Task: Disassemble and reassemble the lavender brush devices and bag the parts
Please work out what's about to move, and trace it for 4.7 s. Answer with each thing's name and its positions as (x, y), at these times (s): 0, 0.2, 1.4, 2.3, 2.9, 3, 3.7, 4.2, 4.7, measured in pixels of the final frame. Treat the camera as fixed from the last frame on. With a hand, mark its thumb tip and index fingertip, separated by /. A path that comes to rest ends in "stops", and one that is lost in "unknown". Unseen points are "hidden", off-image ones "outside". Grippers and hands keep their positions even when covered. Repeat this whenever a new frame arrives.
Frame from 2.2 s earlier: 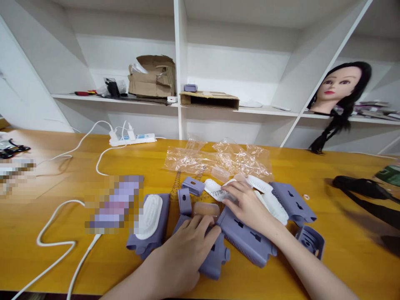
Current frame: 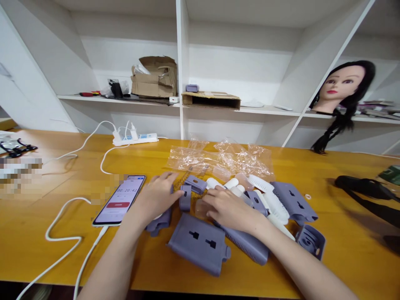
lavender slotted brush housing: (199, 243) (199, 243) (206, 248) (207, 247) (203, 244) stops
lavender end cap with oval button: (186, 197) (186, 197) (186, 197) (186, 197) (186, 197) (186, 196) (187, 189) (203, 193) (205, 194)
left hand: (182, 189)/(180, 175) (176, 192)/(170, 184) (202, 278)/(222, 230) (201, 279)/(222, 230) (207, 257)/(216, 221) (200, 218)/(204, 199) (184, 198)/(194, 176) (209, 207)/(208, 175) (210, 211)/(213, 176)
right hand: (213, 208)/(207, 209) (209, 210)/(206, 210) (244, 187)/(240, 185) (223, 193)/(221, 193) (219, 194)/(214, 198) (220, 194)/(213, 198) (218, 188)/(212, 189) (213, 195)/(206, 191) (212, 195)/(212, 193)

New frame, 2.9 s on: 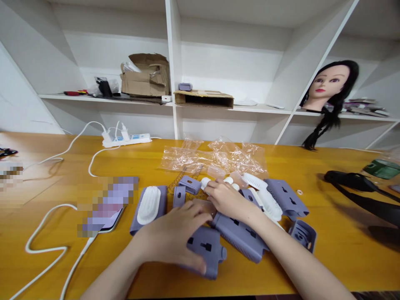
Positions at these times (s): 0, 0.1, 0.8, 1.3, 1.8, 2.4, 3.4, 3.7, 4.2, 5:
lavender slotted brush housing: (199, 248) (199, 248) (199, 248) (199, 248) (199, 248) (199, 248) (199, 248) (199, 248) (202, 238) (175, 175)
lavender end cap with oval button: (179, 197) (179, 196) (180, 190) (196, 194) (198, 195) (198, 196) (199, 188) (210, 184) (218, 174) (238, 179)
left hand: (201, 259)/(210, 221) (193, 220)/(197, 200) (177, 200)/(187, 177) (202, 207)/(201, 175) (203, 212)/(206, 176) (202, 221)/(204, 176) (191, 177)/(204, 188) (193, 209)/(194, 205) (191, 274)/(211, 217) (173, 185)/(175, 159)
right hand: (213, 194)/(208, 197) (213, 194)/(207, 197) (212, 188)/(206, 189) (207, 195)/(199, 191) (205, 195)/(205, 193) (205, 195)/(206, 190) (205, 203)/(199, 186) (213, 195)/(211, 177) (219, 179)/(221, 170) (244, 177)/(236, 163)

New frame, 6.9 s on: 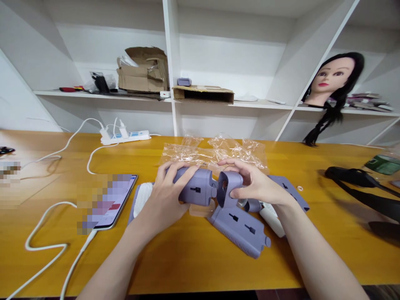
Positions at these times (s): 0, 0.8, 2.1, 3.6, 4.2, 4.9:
lavender slotted brush housing: (191, 186) (193, 187) (193, 181) (178, 174) (183, 180) (180, 181)
lavender end cap with oval button: (229, 189) (229, 190) (224, 185) (218, 187) (219, 190) (215, 192)
left hand: (181, 194)/(198, 167) (182, 194)/(202, 169) (189, 190)/(198, 161) (189, 184)/(184, 177) (196, 187)/(190, 171) (192, 184)/(186, 172)
right hand: (230, 195)/(218, 165) (227, 194)/(217, 166) (212, 187)/(213, 165) (219, 174)/(216, 166) (220, 180)/(217, 169) (201, 206)/(216, 170)

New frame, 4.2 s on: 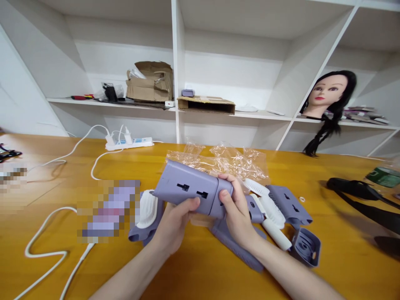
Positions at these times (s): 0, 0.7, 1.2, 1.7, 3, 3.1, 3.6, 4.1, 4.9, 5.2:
lavender slotted brush housing: (186, 188) (184, 189) (183, 188) (183, 185) (178, 186) (178, 186) (177, 191) (180, 190) (173, 186) (172, 186)
lavender end cap with oval button: (222, 199) (218, 201) (213, 201) (214, 196) (206, 208) (206, 209) (206, 215) (206, 213) stops
left hand: (199, 195)/(193, 179) (195, 192)/(189, 180) (196, 193)/(192, 181) (195, 190)/(195, 180) (185, 190)/(190, 176) (188, 193)/(190, 175) (188, 201)/(189, 180) (187, 195)/(193, 178) (178, 186)/(185, 171) (178, 188)/(186, 173)
right hand: (222, 189)/(219, 178) (204, 215)/(218, 179) (197, 217)/(212, 177) (201, 216)/(212, 175) (196, 223)/(207, 186) (195, 224)/(208, 185) (193, 225)/(210, 189) (194, 225)/(208, 188) (194, 225)/(206, 186) (195, 226)/(204, 186)

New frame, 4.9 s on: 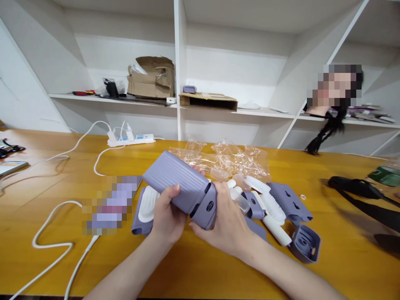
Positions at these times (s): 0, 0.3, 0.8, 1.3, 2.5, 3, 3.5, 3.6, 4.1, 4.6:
lavender slotted brush housing: (176, 182) (175, 182) (177, 185) (177, 191) (173, 176) (151, 170) (175, 178) (176, 179) (178, 182) (175, 182)
lavender end cap with oval button: (206, 207) (207, 207) (207, 207) (208, 213) (209, 200) (213, 194) (211, 196) (212, 197) (213, 203) (209, 196)
left hand: (181, 182)/(188, 167) (181, 183)/(188, 169) (187, 191)/(192, 174) (186, 198)/(190, 178) (180, 179)/(181, 169) (156, 167)/(156, 158) (177, 176)/(179, 169) (179, 177)/(182, 170) (182, 180)/(187, 176) (180, 179)/(182, 172)
right hand: (196, 220)/(209, 182) (197, 221)/(206, 182) (194, 221)/(209, 183) (194, 227)/(209, 185) (203, 202)/(208, 186) (211, 196)/(213, 178) (219, 199)/(207, 188) (218, 201)/(204, 193) (214, 203)/(208, 195) (208, 215)/(204, 181)

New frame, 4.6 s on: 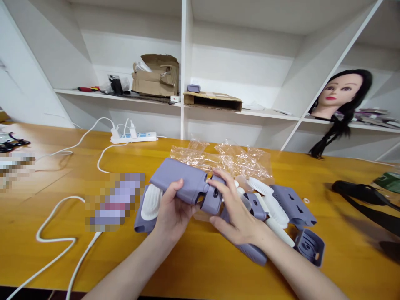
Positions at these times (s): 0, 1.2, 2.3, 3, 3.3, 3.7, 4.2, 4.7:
lavender slotted brush housing: (179, 181) (181, 179) (183, 185) (183, 186) (182, 185) (182, 190) stops
lavender end cap with oval button: (214, 197) (217, 200) (214, 201) (217, 203) (214, 203) (216, 207) (216, 211) (215, 206)
left hand: (184, 179)/(186, 171) (188, 183)/(188, 179) (186, 182)/(188, 176) (193, 190)/(186, 179) (185, 182)/(187, 177) (192, 192)/(187, 180) (195, 200)/(187, 183) (193, 197)/(191, 182)
right hand: (212, 216)/(209, 182) (217, 218)/(219, 177) (212, 220)/(213, 176) (212, 221)/(213, 175) (210, 221)/(213, 176) (205, 224)/(215, 175) (204, 227)/(213, 178) (204, 227)/(218, 171)

